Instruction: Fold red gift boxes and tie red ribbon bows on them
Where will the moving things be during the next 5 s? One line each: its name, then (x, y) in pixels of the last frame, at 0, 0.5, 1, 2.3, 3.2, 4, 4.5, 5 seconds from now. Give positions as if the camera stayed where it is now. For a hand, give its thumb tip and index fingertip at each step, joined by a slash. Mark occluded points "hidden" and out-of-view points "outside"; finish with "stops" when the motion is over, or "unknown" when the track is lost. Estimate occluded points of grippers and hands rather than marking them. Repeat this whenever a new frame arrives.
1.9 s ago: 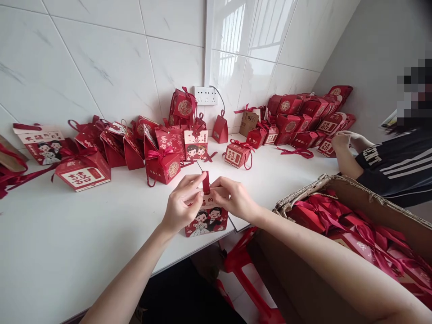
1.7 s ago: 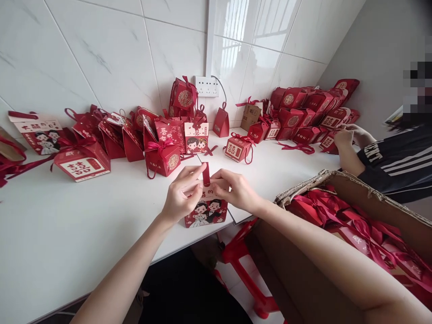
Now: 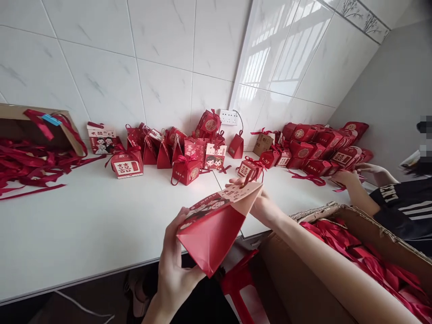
red gift box with cartoon bride and groom: (215, 227) (208, 224) (222, 219) (228, 246) (261, 245) (300, 239) (333, 252) (322, 244)
left hand: (211, 253)/(184, 216) (185, 229)/(190, 210) (207, 236)/(196, 215) (200, 291)/(202, 237) (218, 253)/(235, 246) (273, 237)/(272, 220) (336, 287)/(320, 246) (343, 284)/(284, 215)
right hand: (244, 189)/(237, 185) (242, 189)/(240, 197) (236, 205)/(233, 207) (252, 208)/(251, 211) (309, 224)/(291, 214) (349, 240)/(327, 224) (334, 246)/(330, 239) (348, 246)/(333, 232)

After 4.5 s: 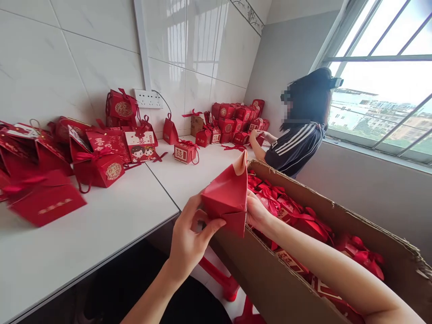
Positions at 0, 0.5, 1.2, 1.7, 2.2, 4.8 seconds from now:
red gift box with cartoon bride and groom: (227, 196) (219, 194) (237, 183) (288, 205) (357, 294) hidden
red hexagonal gift box with gold emblem and ribbon bow: (47, 198) (47, 198) (47, 198) (47, 198) hidden outside
left hand: (222, 218)/(214, 195) (223, 214)/(190, 183) (226, 215)/(222, 197) (222, 201)/(223, 192) (219, 204)/(221, 198) (120, 182)/(65, 175)
right hand: (231, 192)/(232, 188) (235, 188)/(232, 183) (256, 188)/(238, 181) (305, 217)/(289, 195) (383, 294)/(344, 267) (188, 191)/(191, 188)

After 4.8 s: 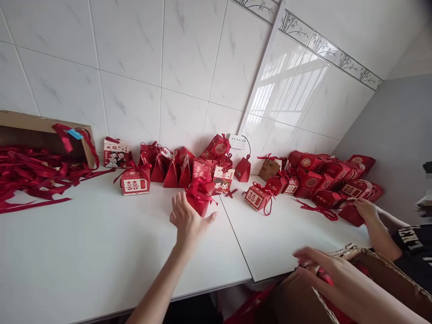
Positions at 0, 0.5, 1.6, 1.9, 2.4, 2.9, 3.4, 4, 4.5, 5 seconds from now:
red hexagonal gift box with gold emblem and ribbon bow: (199, 198) (212, 246) (220, 247) (225, 246) (224, 245) (227, 243) (226, 244) (243, 246) stops
left hand: (213, 210)/(187, 192) (206, 247)/(221, 221) (226, 215)/(218, 224) (224, 220)/(215, 226) (226, 217)/(218, 227) (227, 214)/(224, 214) (240, 227)/(238, 231) (250, 228)/(249, 232) (254, 226)/(253, 230) (254, 224)/(251, 222)
right hand: (282, 260)/(280, 254) (249, 218)/(246, 228) (247, 228)/(249, 247) (247, 227)/(252, 243) (246, 227)/(249, 238) (248, 225)/(254, 242) (246, 247)/(257, 261) (243, 269)/(252, 299) (256, 248)/(259, 268) (264, 235)/(267, 237)

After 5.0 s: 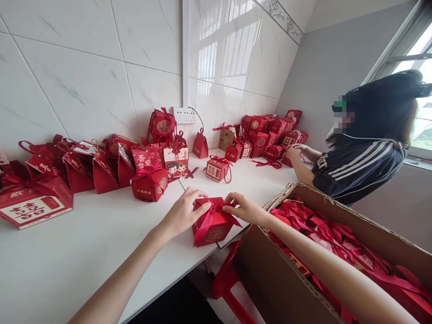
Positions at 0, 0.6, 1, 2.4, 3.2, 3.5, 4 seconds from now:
red hexagonal gift box with gold emblem and ribbon bow: (212, 221) (224, 220) (224, 220) (225, 218) (229, 208) (234, 206) (248, 213)
left hand: (208, 203)/(207, 201) (219, 202)/(213, 207) (216, 202)/(209, 210) (215, 198)/(210, 209) (211, 230)/(201, 244) (217, 207)/(209, 203) (257, 243)/(267, 241)
right hand: (222, 208)/(225, 208) (233, 203)/(236, 211) (231, 204)/(238, 211) (234, 209)/(243, 213) (235, 225)/(232, 190) (242, 222)/(244, 185) (255, 231)/(264, 190)

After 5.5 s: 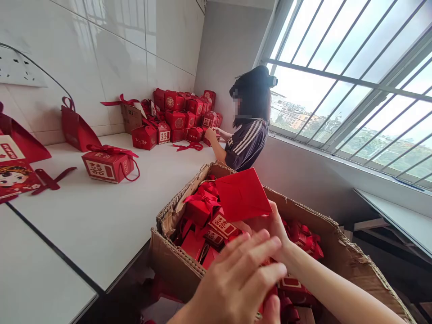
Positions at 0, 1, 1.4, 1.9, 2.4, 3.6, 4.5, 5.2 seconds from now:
red hexagonal gift box with gold emblem and ribbon bow: (243, 196) (235, 191) (245, 193) (241, 202) (248, 205) (306, 242) (298, 246) (301, 237)
left hand: (269, 285)/(282, 267) (267, 243)/(280, 213) (277, 291)/(288, 293) (194, 228)/(197, 235) (194, 227)/(198, 228) (240, 231)/(241, 227) (239, 274)/(233, 285) (239, 273)/(232, 283)
right hand: (259, 198)/(243, 198) (258, 201)/(242, 204) (260, 196)/(251, 193) (258, 204)/(250, 192) (248, 225)/(261, 193) (313, 272)/(352, 231) (319, 255)/(310, 237) (316, 241)/(287, 236)

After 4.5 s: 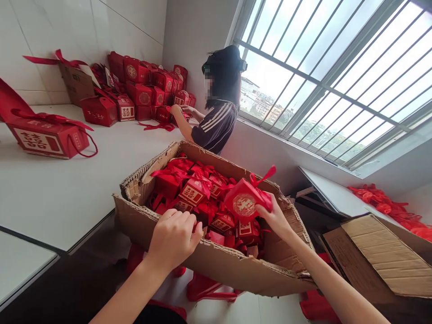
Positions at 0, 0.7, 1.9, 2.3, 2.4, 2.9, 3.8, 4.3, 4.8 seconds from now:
red hexagonal gift box with gold emblem and ribbon bow: (246, 201) (246, 191) hidden hidden hidden hidden hidden hidden hidden
left hand: (197, 221)/(193, 231) (197, 221)/(192, 230) (88, 263)/(97, 242) unknown
right hand: (257, 202)/(256, 194) (254, 191)/(237, 193) unknown

